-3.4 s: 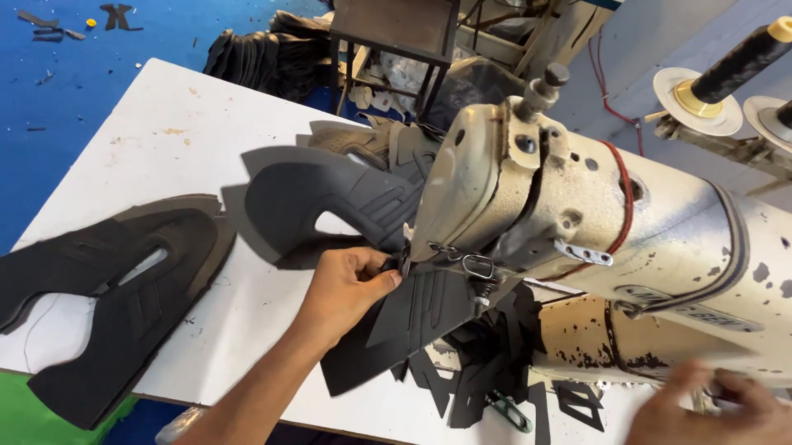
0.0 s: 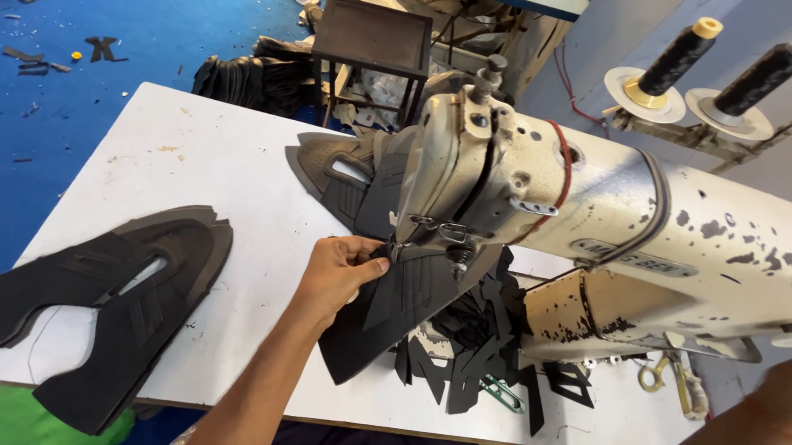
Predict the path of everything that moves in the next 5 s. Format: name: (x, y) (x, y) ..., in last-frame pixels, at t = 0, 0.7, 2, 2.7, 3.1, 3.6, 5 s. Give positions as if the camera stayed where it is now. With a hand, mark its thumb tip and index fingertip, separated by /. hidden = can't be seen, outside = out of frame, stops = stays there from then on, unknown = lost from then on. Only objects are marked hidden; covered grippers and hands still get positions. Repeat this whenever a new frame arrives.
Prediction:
black shoe upper with grey edge: (406, 284) (408, 270) (405, 279) (396, 276) (386, 269) (384, 243) (389, 228)
left hand: (385, 263)/(389, 251) (390, 282)/(380, 272) (394, 268)/(386, 265) (394, 276)/(390, 268) (391, 275)/(391, 256) (393, 254)/(400, 233) (395, 240)/(386, 233)

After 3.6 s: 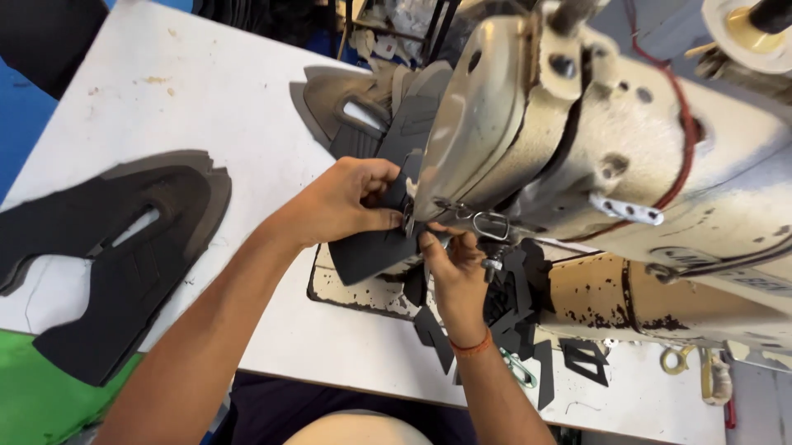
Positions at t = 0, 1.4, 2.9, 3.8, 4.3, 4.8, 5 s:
black shoe upper with grey edge: (390, 208) (397, 190) (375, 292) (363, 267) (326, 253) (332, 209) (338, 183)
left hand: (401, 224)/(410, 197) (404, 207)/(392, 197) (402, 247)/(400, 243) (390, 221)/(380, 202) (408, 199)/(403, 166) (400, 243)/(400, 262) (398, 230)/(397, 251)
right hand: (425, 240)/(432, 231) (420, 261)/(439, 223) (415, 296)/(431, 255) (418, 265)/(416, 259) (421, 255)/(425, 241) (420, 264)/(423, 246) (415, 281)/(423, 248)

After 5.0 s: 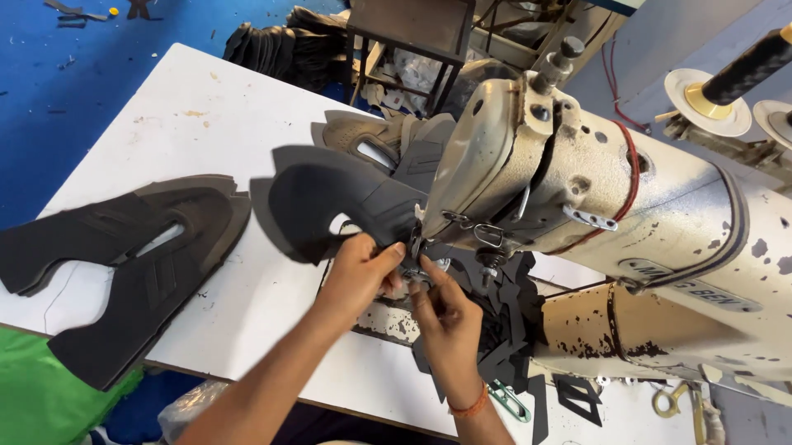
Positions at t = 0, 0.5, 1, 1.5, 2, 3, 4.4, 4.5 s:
black shoe upper with grey edge: (353, 204) (377, 176) (385, 171) (381, 175) (391, 206) (370, 260) stops
black shoe upper with grey edge: (139, 262) (139, 262) (139, 262) (139, 262) (139, 262) (70, 271) (422, 332) (418, 327)
left hand: (401, 247)/(399, 266) (407, 221)/(407, 234) (411, 222)/(395, 235) (407, 227)/(395, 239) (335, 237)/(318, 209) (165, 253)/(114, 219) (271, 358)/(269, 327) (254, 375)/(251, 354)
right hand: (414, 292)/(422, 264) (440, 284)/(433, 253) (522, 295)/(524, 277) (639, 342)/(679, 356) (447, 385)/(458, 371) (433, 376)/(445, 368) (463, 380)/(465, 359) (460, 380)/(463, 358)

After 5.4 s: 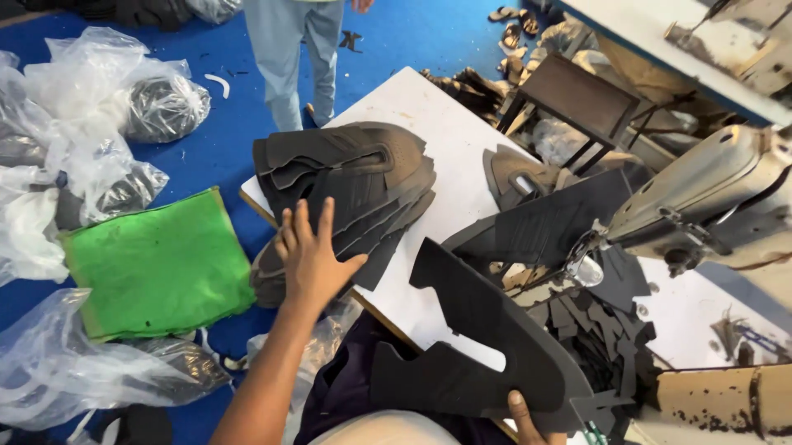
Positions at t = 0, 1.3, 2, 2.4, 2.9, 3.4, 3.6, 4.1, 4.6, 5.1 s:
black shoe upper with grey edge: (483, 346) (478, 313) (586, 336) (584, 341) (582, 366) (566, 363) (568, 364) (575, 373) (586, 371) (590, 372)
small black trim strip: hidden hidden (541, 420) (558, 381) (548, 404) (546, 414) stops
left hand: (358, 253)/(333, 204) (405, 346)/(411, 331) (538, 356)/(542, 343) (540, 375)/(553, 355) (546, 381)/(550, 366) (549, 404)/(546, 384) (549, 404)/(551, 392) (559, 404)/(560, 394) (558, 395)/(560, 388) (560, 394)/(560, 387)
right hand: (525, 392)/(539, 382) (593, 377)/(596, 361) (590, 413)/(611, 408) (554, 381)/(582, 374) (554, 402)/(569, 384) (571, 414)/(587, 402) (570, 418)/(587, 404) (568, 421)/(582, 405) (589, 419)/(597, 397) (579, 413)/(589, 400)

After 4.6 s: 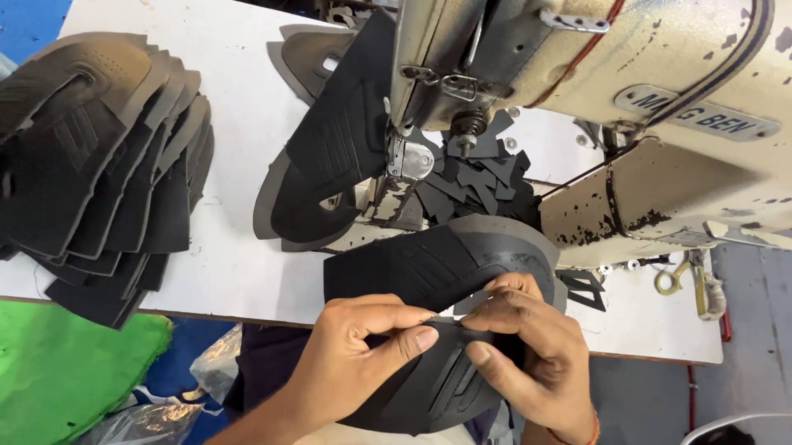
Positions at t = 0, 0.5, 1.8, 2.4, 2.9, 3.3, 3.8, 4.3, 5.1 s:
black shoe upper with grey edge: (445, 303) (452, 300) (380, 205) (388, 203) (394, 202) (394, 205) (394, 208) (390, 210) (423, 203)
small black trim strip: (431, 365) (430, 364) (377, 197) (383, 190) (384, 189) (385, 191) (388, 197) (384, 204) (382, 208)
left hand: (432, 336)/(438, 322) (436, 332)/(439, 319) (389, 160)/(389, 160) (387, 153)/(387, 151) (388, 155)/(389, 153) (391, 159)/(390, 155) (159, 168)/(21, 160) (147, 228)/(52, 198) (88, 244)/(55, 226)
right hand: (475, 342)/(474, 317) (464, 340)/(468, 323) (404, 176)/(401, 145) (411, 170)/(412, 145) (411, 170)/(410, 144) (415, 176)/(413, 148) (418, 185)/(414, 158) (415, 190)/(411, 164) (128, 216)/(126, 170)

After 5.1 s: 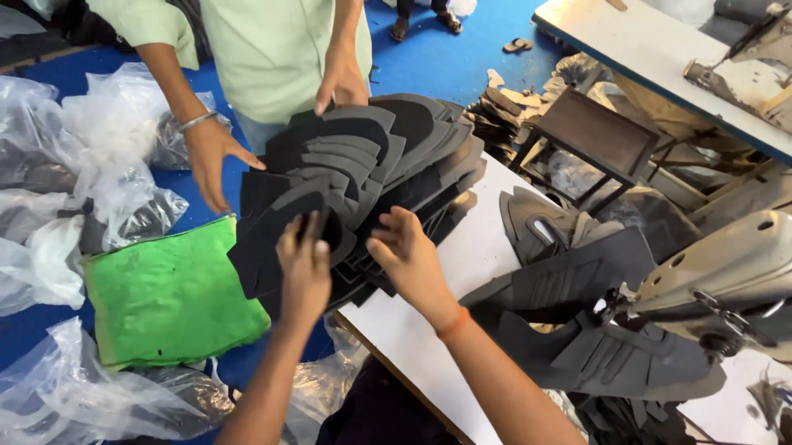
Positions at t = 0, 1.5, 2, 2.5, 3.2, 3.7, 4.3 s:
black shoe upper with grey edge: (606, 356) (606, 356) (605, 357) (619, 346) stops
bundle of black shoe uppers: (316, 198) (387, 146) (405, 139) (370, 143) (387, 139) (392, 139) (397, 132)
left hand: (317, 243)/(306, 220) (446, 211)/(448, 169) (413, 195)/(404, 141) (341, 137)/(294, 128) (382, 179)/(370, 136) (385, 182)/(372, 155) (524, 305)/(526, 282)
right hand: (373, 243)/(387, 212) (494, 343)/(489, 338) (572, 379)/(566, 367) (438, 226)/(453, 201) (423, 153)/(437, 150) (421, 166)/(449, 154) (593, 399)/(590, 384)

